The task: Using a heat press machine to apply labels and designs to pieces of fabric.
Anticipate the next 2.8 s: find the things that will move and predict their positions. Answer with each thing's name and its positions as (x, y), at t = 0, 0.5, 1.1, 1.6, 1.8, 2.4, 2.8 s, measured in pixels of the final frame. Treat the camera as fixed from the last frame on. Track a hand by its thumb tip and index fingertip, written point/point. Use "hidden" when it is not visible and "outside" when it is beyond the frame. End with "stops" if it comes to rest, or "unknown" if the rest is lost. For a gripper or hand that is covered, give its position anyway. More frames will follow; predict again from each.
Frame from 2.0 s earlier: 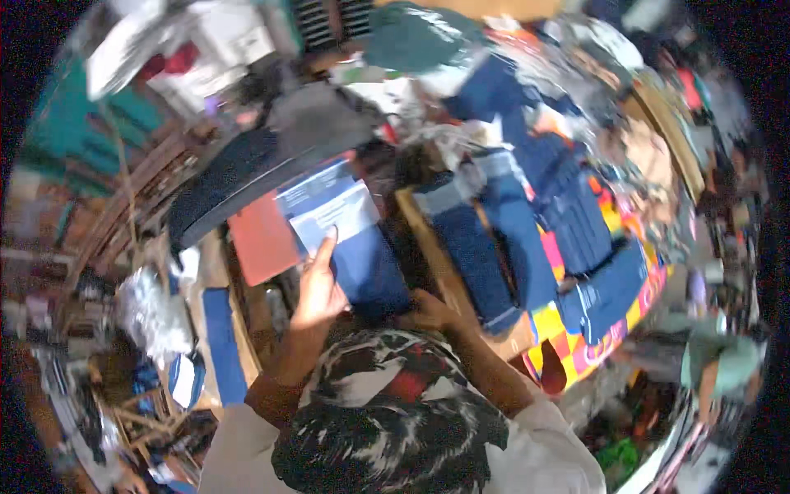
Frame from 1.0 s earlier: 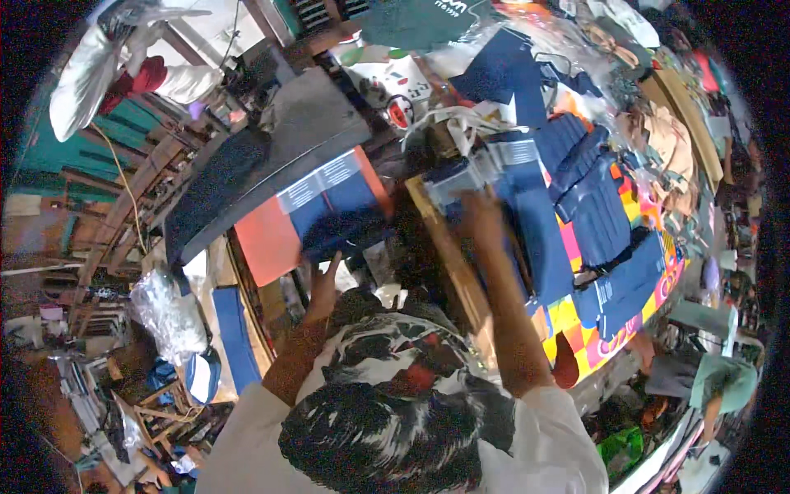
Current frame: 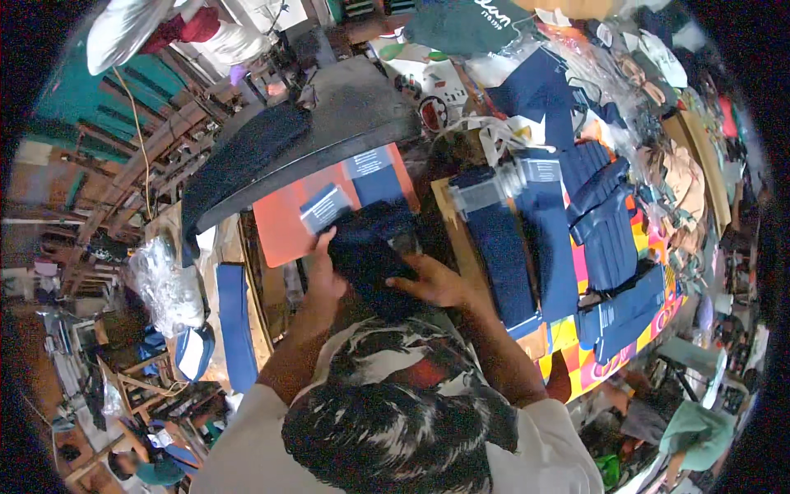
navy fabric strip with white label: (362, 256) (401, 236) (395, 235) (427, 258) (454, 270) (559, 244) (555, 240)
navy fabric strip with white label: (381, 195) (401, 228) (396, 228) (413, 250) (436, 261) (545, 238) (543, 240)
left hand: (333, 235)/(341, 220) (385, 243)/(380, 237) (377, 229)/(381, 227) (368, 188)/(385, 184) (406, 198)/(418, 195) (495, 207)/(491, 199) (323, 293)/(326, 292)
right hand: (388, 283)/(383, 263) (415, 259)/(423, 255) (404, 263)/(420, 256) (426, 270)/(428, 255) (459, 310)/(459, 286) (558, 283)/(561, 286) (558, 294)/(566, 292)

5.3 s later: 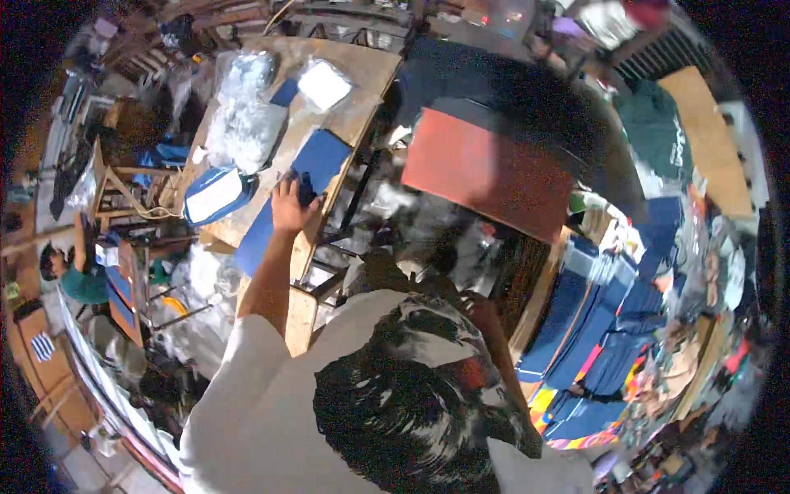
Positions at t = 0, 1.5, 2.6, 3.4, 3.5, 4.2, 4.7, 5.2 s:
plain navy fabric strip: (291, 198) (278, 201) (272, 202) (279, 202) (277, 208) (281, 201) (280, 200) (276, 193)
plain navy fabric strip: hidden hidden (311, 172) (317, 182) (316, 188) (301, 200) (299, 199) (291, 191)
plain navy fabric strip: hidden hidden (330, 177) (333, 176) (331, 179) (315, 198) (313, 197) (303, 184)
left hand: (319, 197)/(302, 177) (318, 179)/(315, 184) (312, 176)/(309, 181) (317, 180)/(316, 180) (317, 181)/(315, 181) (327, 186)/(317, 184) (324, 183)/(324, 182) (305, 181)/(306, 178)
right hand: (473, 307)/(475, 297) (481, 306)/(481, 302) (352, 189)/(359, 180) (376, 150)/(382, 150) (381, 175)/(392, 170) (336, 162)/(344, 166) (323, 160)/(335, 165) (309, 166)/(314, 167)

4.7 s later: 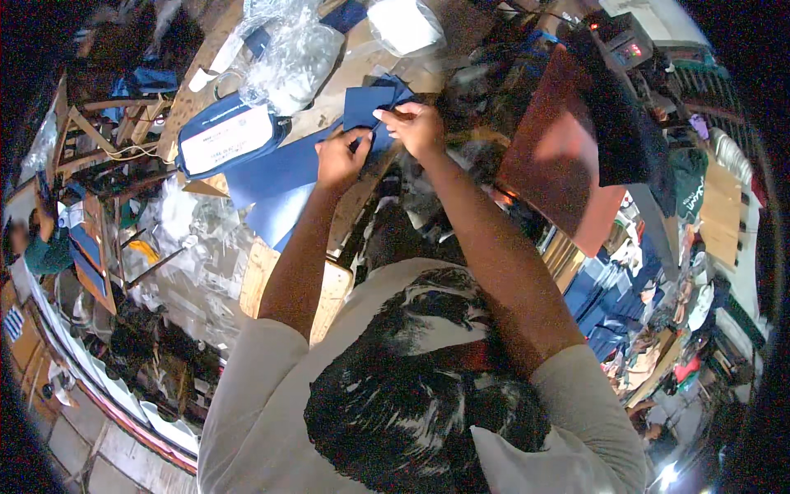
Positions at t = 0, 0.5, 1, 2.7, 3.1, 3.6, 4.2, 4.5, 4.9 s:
plain navy fabric strip: (311, 154) (318, 150) (308, 154) (550, 277) (511, 215) (507, 143) (499, 142) (501, 140) (520, 147)
plain navy fabric strip: (336, 154) (337, 149) (329, 158) (604, 340) (572, 279) (551, 251) (555, 258) (557, 258) (567, 205)
plain navy fabric strip: (354, 154) (354, 143) (353, 142) (622, 349) (590, 288) (569, 260) (573, 265) (576, 264) (585, 214)
left hand: (371, 140)/(368, 137) (361, 139)/(360, 135) (333, 140)/(328, 131) (560, 280)/(573, 218) (522, 195)/(522, 179) (528, 108)/(519, 87) (523, 99)/(503, 90) (522, 96)/(509, 76) (523, 156)/(523, 137)
right hand: (377, 113)/(389, 121) (369, 121)/(371, 122) (346, 120)/(346, 123) (606, 280)/(602, 261) (571, 261)/(568, 248) (552, 252)/(553, 243) (557, 257)/(557, 251) (560, 253)/(558, 246) (574, 178)/(573, 177)

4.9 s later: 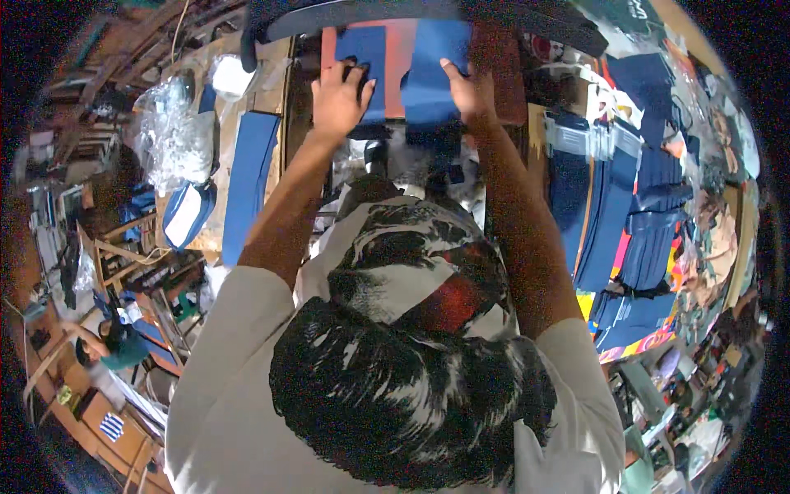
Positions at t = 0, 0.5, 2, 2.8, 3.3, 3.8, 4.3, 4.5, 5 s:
plain navy fabric strip: (439, 80) (440, 74) (474, 84) stops
left hand: (372, 85)/(361, 70) (385, 90)/(381, 75) unknown
right hand: (440, 62)/(450, 63) (440, 59)/(455, 63) (471, 60)/(502, 38) (510, 45)/(520, 46) (534, 55)/(541, 54) (503, 50)/(509, 47) (531, 57)/(538, 46) (539, 63)/(546, 53) (524, 140)/(525, 147)

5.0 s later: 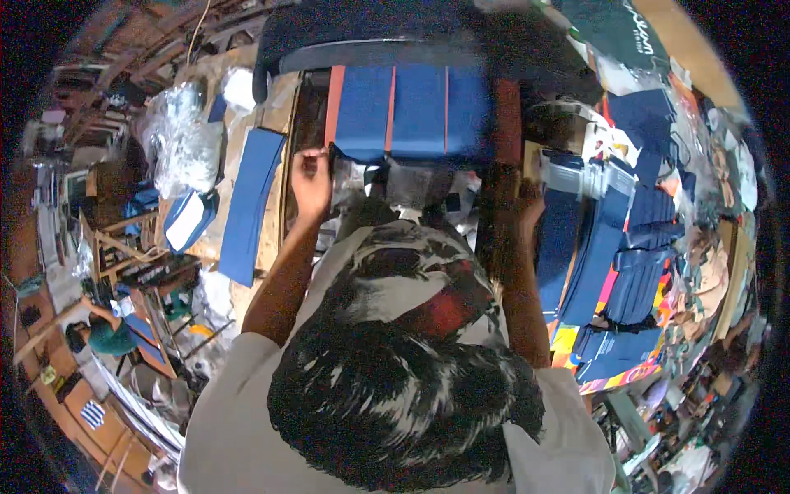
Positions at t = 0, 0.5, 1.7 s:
left hand: (327, 151)/(325, 151) (337, 150)/(342, 161) (352, 145)/(355, 153)
right hand: (515, 176)/(517, 182) (369, 146)/(369, 110) unknown

